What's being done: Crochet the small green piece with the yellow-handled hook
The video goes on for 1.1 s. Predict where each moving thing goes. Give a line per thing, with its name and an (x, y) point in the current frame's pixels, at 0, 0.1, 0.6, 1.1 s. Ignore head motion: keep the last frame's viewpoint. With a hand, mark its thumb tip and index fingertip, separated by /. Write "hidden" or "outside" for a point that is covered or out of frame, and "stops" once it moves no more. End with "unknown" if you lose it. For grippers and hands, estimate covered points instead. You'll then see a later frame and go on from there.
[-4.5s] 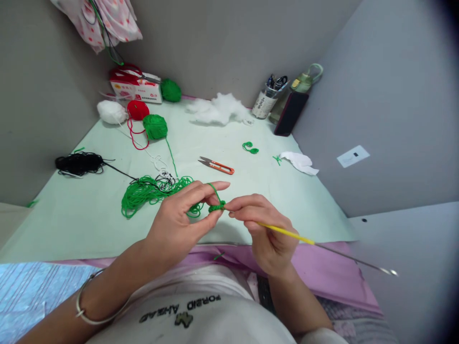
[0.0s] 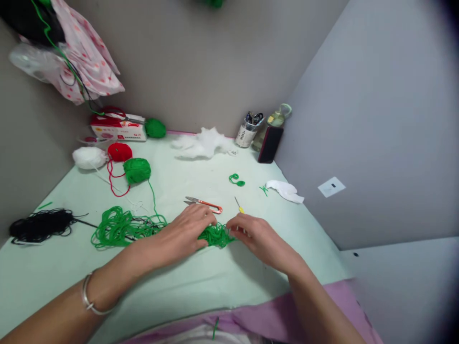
small green crochet piece: (217, 234) (214, 229) (207, 217) (208, 217)
right hand: (235, 229)/(227, 231) (225, 233)/(219, 232) (215, 221)/(214, 226) (213, 216)/(218, 218)

